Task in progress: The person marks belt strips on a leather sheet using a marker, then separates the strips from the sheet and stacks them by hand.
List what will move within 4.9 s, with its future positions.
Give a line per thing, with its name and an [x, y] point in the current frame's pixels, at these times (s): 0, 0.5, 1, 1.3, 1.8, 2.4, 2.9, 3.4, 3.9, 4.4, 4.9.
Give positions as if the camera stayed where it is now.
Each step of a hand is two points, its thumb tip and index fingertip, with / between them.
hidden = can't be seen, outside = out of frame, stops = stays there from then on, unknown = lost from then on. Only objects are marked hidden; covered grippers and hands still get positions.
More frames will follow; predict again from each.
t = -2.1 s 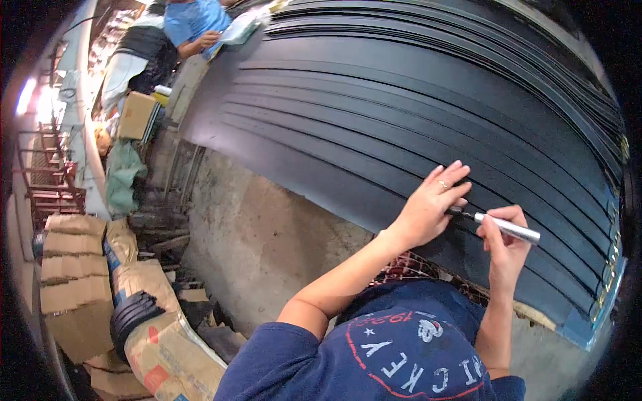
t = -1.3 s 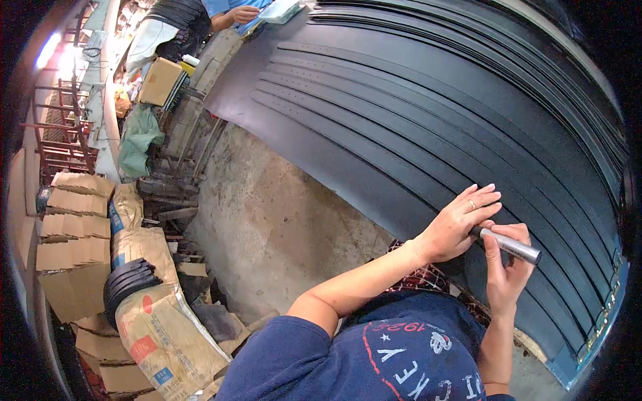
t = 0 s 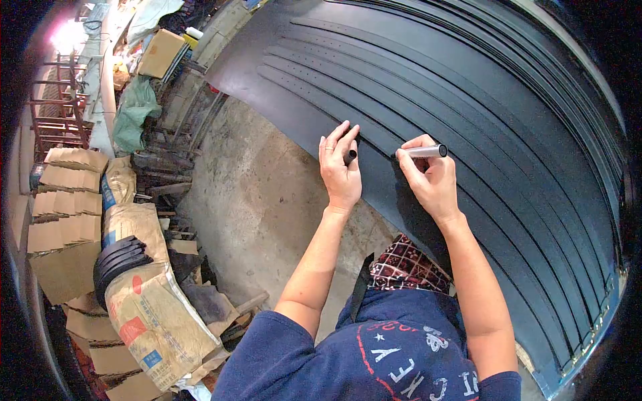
silver marker pen: [422, 152] [419, 155] [418, 157] [436, 149] [453, 165] [453, 192] [467, 302] [488, 304] [521, 320] [566, 304] [555, 291]
black marker cap: [350, 156] [350, 157] [353, 157] [353, 157] [384, 171] hidden hidden hidden [476, 315] [470, 255] [468, 255]
left hand: [354, 142]/[356, 127] [352, 144]/[354, 127] [353, 149]/[356, 128] [354, 146]/[354, 128] [387, 162]/[394, 138] [428, 190]/[440, 164] [463, 303]/[490, 215] [476, 231]/[493, 217] [480, 333]/[476, 313] [479, 264]/[465, 264] [479, 265]/[464, 262]
right hand: [402, 153]/[406, 156] [398, 156]/[403, 156] [398, 157]/[402, 155] [413, 146]/[414, 148] [426, 165]/[429, 163] [436, 199]/[440, 204] [467, 306]/[479, 295] [483, 305]/[495, 300] [507, 315]/[507, 315] [563, 292]/[562, 290] [548, 278]/[547, 278]

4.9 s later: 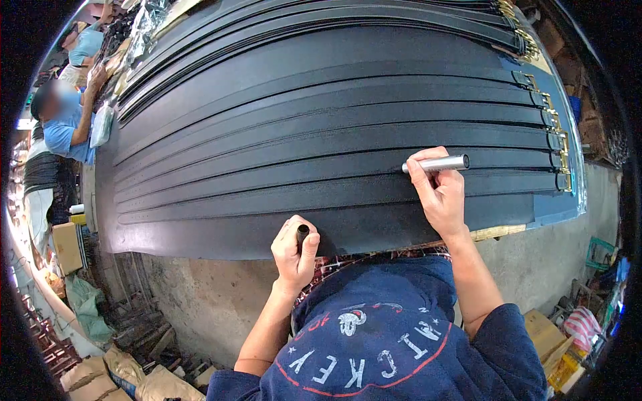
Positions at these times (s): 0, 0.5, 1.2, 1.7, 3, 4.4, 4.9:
silver marker pen: [436, 164] [443, 156] [395, 184] [367, 204] [389, 206] [376, 33] [396, 36]
black marker cap: [302, 233] [304, 231] [335, 228] [345, 229] hidden hidden [431, 44]
left hand: [318, 230]/[311, 237] [320, 231]/[311, 239] [340, 243]/[319, 235] [342, 246]/[321, 235] [335, 237]/[328, 217] [222, 212]/[219, 204] [220, 213]/[219, 206]
right hand: [411, 164]/[413, 165] [422, 157]/[420, 158] [363, 196]/[362, 194] [332, 223]/[334, 222] [355, 225]/[352, 213] [382, 53]/[362, 39] [361, 115]/[343, 106]

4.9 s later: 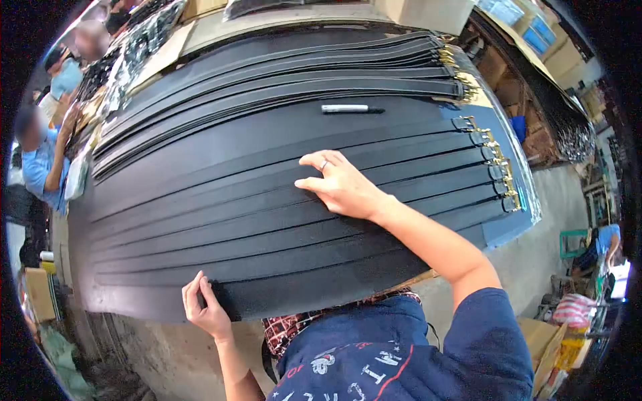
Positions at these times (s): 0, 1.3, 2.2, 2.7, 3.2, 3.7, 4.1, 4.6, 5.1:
bunch of black belts with gold buckles: [276, 163] [276, 163] [260, 154] [261, 154] [258, 153] [301, 146] [310, 182] [300, 184] [305, 180]
left hand: [202, 281]/[199, 274] [195, 207]/[195, 196] [191, 187]/[181, 176] [191, 188]/[181, 176] [194, 188]/[181, 177] [109, 187]/[109, 199] [137, 197]/[123, 213] [139, 198]/[130, 212] [149, 195]/[141, 206]
right hand: [318, 190]/[302, 184] [456, 131]/[458, 127] [456, 123]/[453, 105] [460, 120]/[457, 108] [458, 117]/[458, 115] [475, 97]/[481, 100] [462, 134]/[468, 134] [465, 132]/[472, 133] [451, 128]/[460, 127]

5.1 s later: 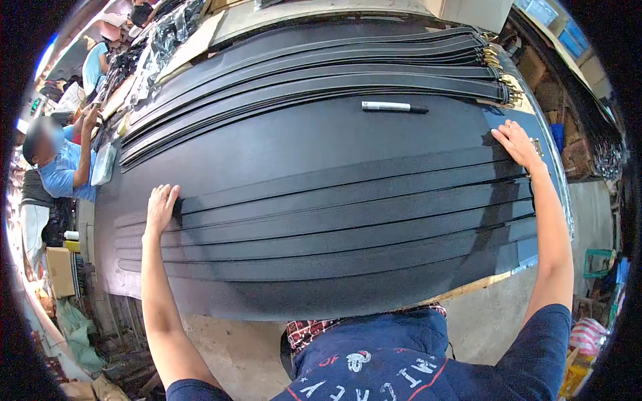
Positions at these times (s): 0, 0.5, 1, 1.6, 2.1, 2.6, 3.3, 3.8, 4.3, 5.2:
silver marker pen: [387, 106] [387, 106] [387, 106] [387, 106] [387, 106] [387, 106] [387, 106] [396, 110] [496, 121] [494, 116]
bunch of black belts with gold buckles: [341, 175] [321, 170] [278, 169] [255, 202] [264, 203] [378, 186] [351, 192] [357, 188] [366, 187] [419, 174]
left hand: [177, 187]/[168, 198] [163, 186]/[160, 200] [148, 184]/[142, 200] [162, 197]/[154, 213] [165, 202]/[158, 213] [155, 209]/[151, 211] [205, 220]/[192, 210] [206, 232]/[191, 214] [207, 231]/[194, 212] [201, 228]/[197, 198]
right hand: [495, 134]/[504, 134] [513, 122]/[511, 115] [528, 115]/[528, 108] [524, 135]/[533, 133] [525, 136]/[531, 134] [508, 139]/[517, 149] [495, 150]/[505, 151] [418, 116]/[415, 107] [508, 136]/[508, 131] [512, 184]/[503, 154]

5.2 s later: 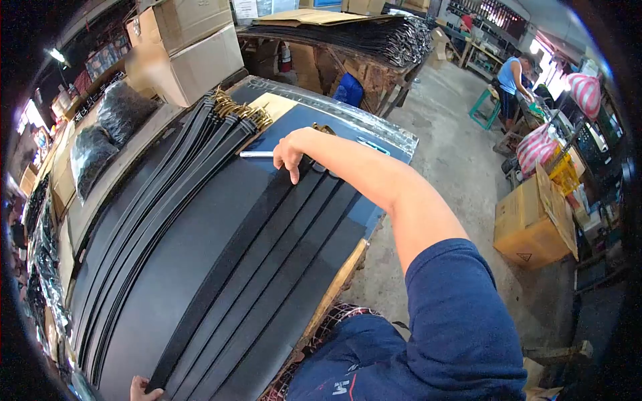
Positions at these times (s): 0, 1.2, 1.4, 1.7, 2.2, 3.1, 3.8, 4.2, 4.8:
bunch of black belts with gold buckles: [231, 253] [153, 349] [145, 347] [142, 356] [146, 363] [115, 310] [98, 275] [108, 277] [105, 272]
left hand: [159, 391]/[144, 374] [144, 400]/[135, 397] [139, 398]/[130, 395] outside outside unknown
right hand: [299, 184]/[281, 169] [277, 172]/[260, 164] [271, 167]/[256, 159] [275, 176]/[259, 170] [247, 176]/[265, 173] [235, 132]/[239, 127] [240, 107]/[255, 94] [244, 108]/[255, 97] [226, 117]/[244, 100]

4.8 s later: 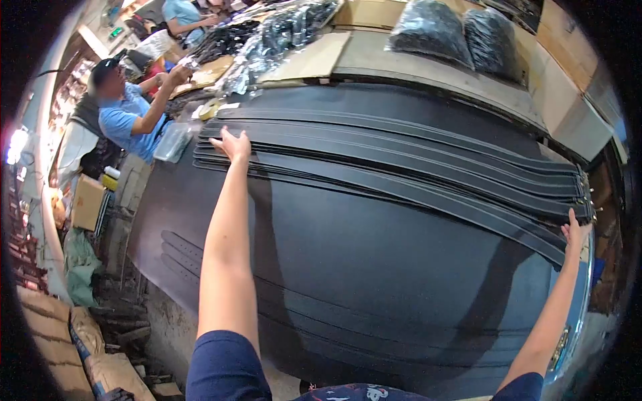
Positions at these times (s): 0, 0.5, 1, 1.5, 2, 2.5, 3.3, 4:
bunch of black belts with gold buckles: [401, 167] [553, 280] stops
bunch of black belts with gold buckles: [356, 351] [356, 351] [356, 351] [454, 326] [448, 331] [434, 323] [418, 317] [418, 318]
left hand: [244, 130]/[224, 127] [350, 236]/[366, 202] [398, 387]/[424, 375] [407, 385]/[429, 375] [413, 386]/[429, 376] [378, 380]/[405, 367] [389, 361]/[403, 346] [389, 359]/[404, 345]
right hand: [571, 209]/[583, 215] [597, 297]/[606, 285] [543, 381]/[545, 381] [553, 361]/[547, 361] [559, 379]/[558, 375] [572, 356]/[571, 353] [566, 343]/[561, 346] [566, 341]/[566, 340]

